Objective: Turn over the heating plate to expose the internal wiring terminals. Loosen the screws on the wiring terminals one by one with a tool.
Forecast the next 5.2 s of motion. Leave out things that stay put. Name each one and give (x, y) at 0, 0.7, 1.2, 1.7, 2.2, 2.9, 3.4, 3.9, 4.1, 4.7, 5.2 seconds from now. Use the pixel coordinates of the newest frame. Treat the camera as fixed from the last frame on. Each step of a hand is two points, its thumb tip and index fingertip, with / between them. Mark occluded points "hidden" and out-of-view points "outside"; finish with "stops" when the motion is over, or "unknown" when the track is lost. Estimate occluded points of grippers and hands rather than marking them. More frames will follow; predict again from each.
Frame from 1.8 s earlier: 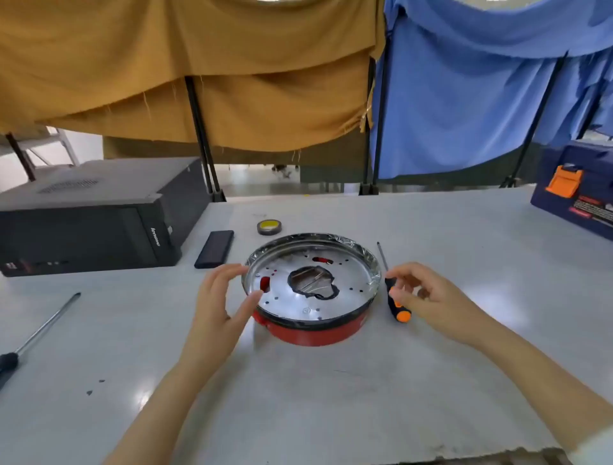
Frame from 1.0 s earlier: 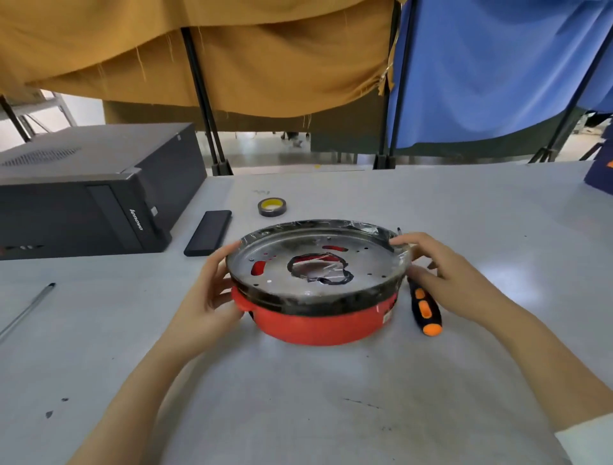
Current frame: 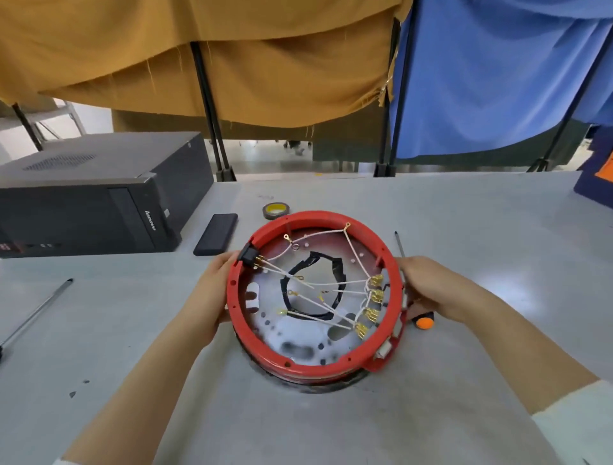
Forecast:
round red heating plate: (316, 297) (315, 313) (319, 314) (325, 322) (344, 340) (324, 310) (329, 348) (341, 359) (341, 361) (357, 352) (349, 340)
silver precision screwdriver: hidden hidden (443, 285) (419, 235) (356, 230) (408, 264) (372, 232) (326, 237) (343, 227) (355, 243) (354, 241)
left hand: (249, 248)/(255, 255) (251, 274)/(263, 263) (254, 275)/(266, 266) (262, 283)/(276, 272) (285, 273)/(301, 246) (290, 254)/(301, 241) (317, 248)/(317, 238) (310, 263)/(304, 253) (307, 262)/(309, 262) (320, 263)/(331, 259) (329, 269)/(327, 268)
right hand: (377, 261)/(373, 286) (399, 246)/(402, 265) (448, 289)/(456, 302) (421, 237)/(418, 232) (361, 211)/(355, 224) (373, 281)/(388, 263) (360, 267)/(357, 242) (320, 266)/(315, 247) (322, 235)/(326, 234) (341, 231)/(353, 243) (342, 231)/(356, 242)

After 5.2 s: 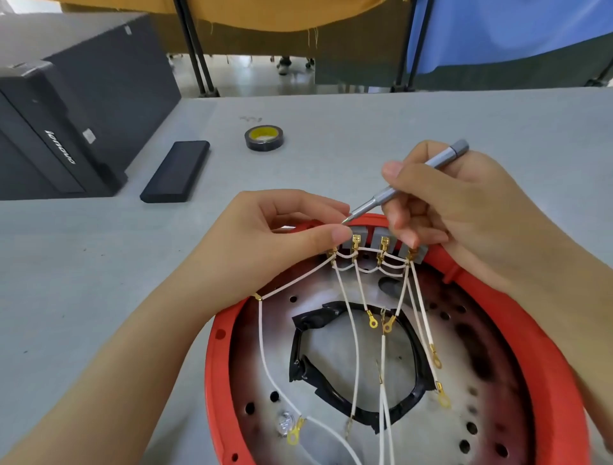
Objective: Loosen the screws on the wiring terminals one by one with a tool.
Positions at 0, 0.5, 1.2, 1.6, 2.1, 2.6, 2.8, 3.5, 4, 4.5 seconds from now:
silver precision screwdriver: (405, 182) (392, 169) (404, 177) (405, 169) (383, 196) (384, 199) (384, 197) (373, 199) (350, 182) (359, 187)
left hand: (351, 236)/(347, 231) (340, 216)/(344, 218) (336, 214)/(345, 212) (328, 195)/(346, 198) (325, 217)/(344, 210) (325, 217)/(343, 212) (323, 216)/(344, 210) (328, 215)/(348, 217) stops
right hand: (380, 163)/(406, 185) (363, 145)/(392, 170) (384, 152)/(396, 174) (372, 156)/(389, 173) (347, 186)/(368, 200) (344, 193)/(362, 207) (343, 191)/(364, 207) (342, 199)/(345, 221) (318, 179)/(331, 205) (326, 184)/(337, 209)

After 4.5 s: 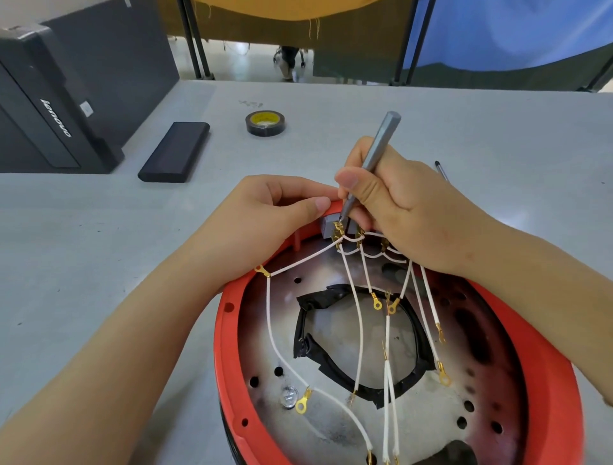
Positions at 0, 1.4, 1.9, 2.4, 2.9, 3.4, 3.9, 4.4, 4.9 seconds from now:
silver precision screwdriver: (368, 168) (368, 174) (392, 154) (399, 179) (393, 182) (386, 199) (374, 165) (377, 170) (402, 151)
left hand: (333, 196)/(352, 197) (336, 212)/(355, 205) (335, 213)/(354, 201) (338, 232)/(355, 201) (338, 233)/(352, 203) (343, 226)/(360, 202) (349, 223)/(361, 203) (339, 227)/(361, 199) (338, 230)/(352, 202)
right hand: (335, 164)/(345, 189) (336, 170)/(344, 199) (337, 172)/(362, 181) (339, 197)/(363, 201) (335, 201)/(357, 204) (330, 210)/(353, 215) (323, 188)/(351, 197) (325, 192)/(356, 203) (345, 150)/(333, 168)

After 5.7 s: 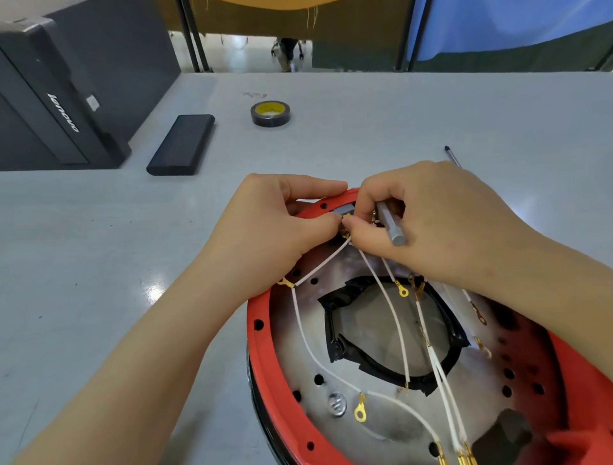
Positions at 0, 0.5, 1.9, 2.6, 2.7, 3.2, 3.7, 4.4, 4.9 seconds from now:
silver precision screwdriver: (385, 217) (389, 219) (408, 177) (405, 166) (406, 169) (398, 162) (392, 157) (400, 172) (399, 170)
left hand: (344, 216)/(363, 188) (340, 220)/(360, 189) (347, 219)/(362, 193) (342, 220)/(362, 193) (343, 219)/(362, 192) (346, 218)/(373, 187) (345, 219)/(368, 191) (351, 215)/(376, 186) (350, 214)/(374, 187)
right hand: (349, 226)/(363, 236) (344, 222)/(364, 233) (341, 170)/(382, 187) (347, 181)/(370, 187) (346, 185)/(374, 191) (339, 167)/(374, 181) (337, 163)/(370, 179) (341, 177)/(365, 189) (343, 179)/(364, 192)

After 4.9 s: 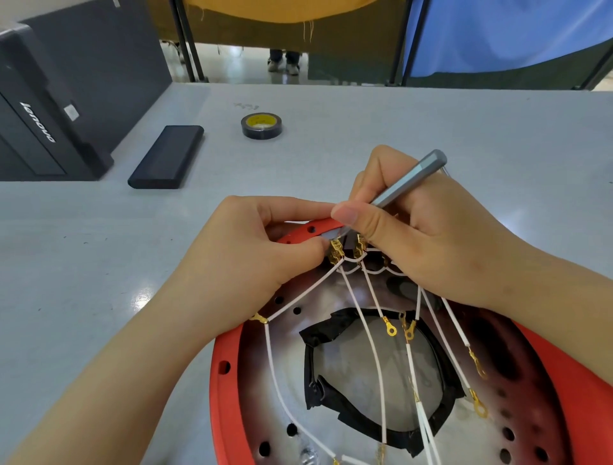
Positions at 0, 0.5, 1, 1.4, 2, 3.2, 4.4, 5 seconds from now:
round red heating plate: (412, 387) (414, 388) (412, 387) (413, 387) (411, 385) (411, 388) (415, 398) (412, 413)
silver precision screwdriver: (393, 194) (378, 179) (374, 176) (370, 173) (382, 186) (364, 179) (414, 239) (472, 190)
left hand: (340, 239)/(366, 212) (340, 243)/(360, 210) (335, 242)/(353, 214) (337, 244)/(352, 212) (341, 238)/(361, 211) (342, 237)/(368, 217) (329, 243)/(346, 212) (343, 249)/(347, 221)
right hand: (332, 203)/(355, 215) (325, 183)/(353, 203) (325, 177)/(353, 199) (319, 174)/(349, 196) (329, 190)/(350, 206) (317, 187)/(345, 206) (352, 268)/(367, 251) (448, 122)/(368, 202)

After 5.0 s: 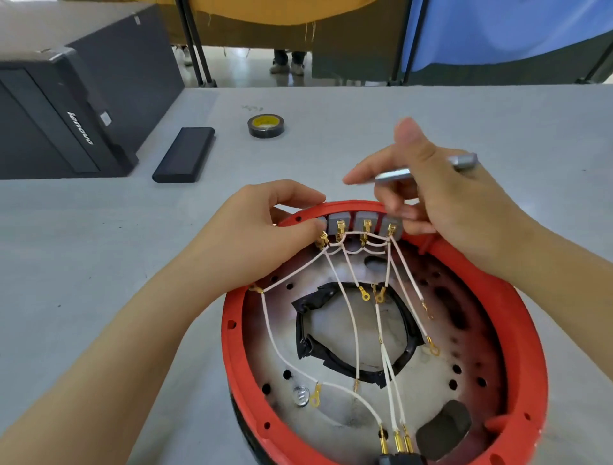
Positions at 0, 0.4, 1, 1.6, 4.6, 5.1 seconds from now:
round red heating plate: (381, 345) (408, 355) (406, 350) (402, 351) (396, 347) (396, 346)
silver precision screwdriver: (417, 171) (396, 179) (392, 183) (389, 187) (341, 175) (332, 169)
left hand: (329, 223)/(333, 201) (335, 220)/(347, 206) (332, 203)/(367, 203) (330, 207)/(359, 209) (334, 201)/(351, 222) (330, 208)/(356, 220)
right hand: (395, 121)/(344, 183) (338, 165)/(350, 207) (333, 191)/(373, 201) (332, 190)/(370, 201) (304, 174)/(322, 202) (289, 166)/(321, 199)

